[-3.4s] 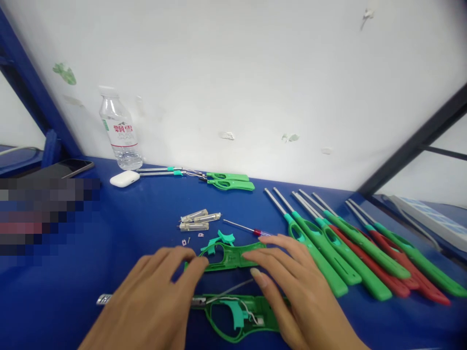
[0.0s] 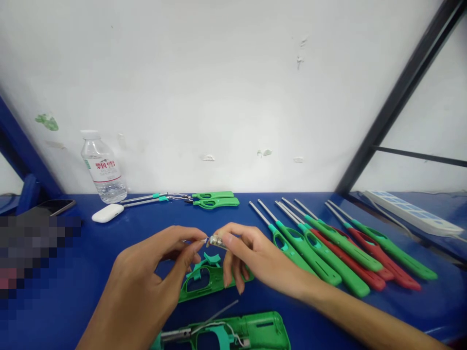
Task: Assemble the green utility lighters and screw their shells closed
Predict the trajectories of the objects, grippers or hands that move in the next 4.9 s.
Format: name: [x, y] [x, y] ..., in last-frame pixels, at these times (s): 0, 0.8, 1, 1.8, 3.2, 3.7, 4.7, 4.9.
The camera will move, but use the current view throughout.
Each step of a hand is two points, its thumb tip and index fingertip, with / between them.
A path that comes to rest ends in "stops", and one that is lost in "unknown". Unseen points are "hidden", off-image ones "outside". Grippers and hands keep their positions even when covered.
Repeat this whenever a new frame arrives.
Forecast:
clear plastic fuel tank: [221, 241] [223, 247] [224, 250] [227, 275] [247, 291] [246, 291] stops
left hand: [195, 244]/[204, 243] [193, 245]/[202, 247] [188, 246]/[201, 248] [186, 258]/[197, 291] [219, 300]/[229, 313] [220, 297]/[229, 313] [219, 289]/[223, 310] [218, 290]/[221, 313]
right hand: [214, 232]/[204, 247] [220, 228]/[209, 263] [220, 230]/[217, 275] [218, 253]/[231, 295] [240, 277]/[267, 308] [242, 276]/[265, 309] [243, 282]/[263, 303] [241, 282]/[260, 306]

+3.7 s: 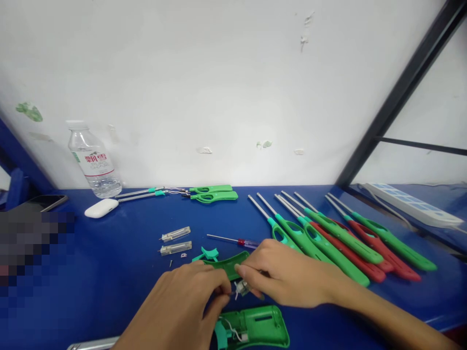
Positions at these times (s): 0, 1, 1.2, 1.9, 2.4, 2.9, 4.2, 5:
left hand: [218, 291]/[227, 307] [216, 284]/[221, 305] [215, 285]/[218, 308] [217, 281]/[222, 302] [217, 282]/[223, 302] [216, 282]/[219, 305] [217, 287]/[221, 310] [219, 287]/[224, 311]
right hand: [239, 271]/[263, 304] [241, 277]/[261, 298] [239, 276]/[258, 301] [233, 274]/[250, 306] [233, 275]/[249, 308] [232, 276]/[248, 308] [231, 282]/[247, 309] [231, 284]/[248, 311]

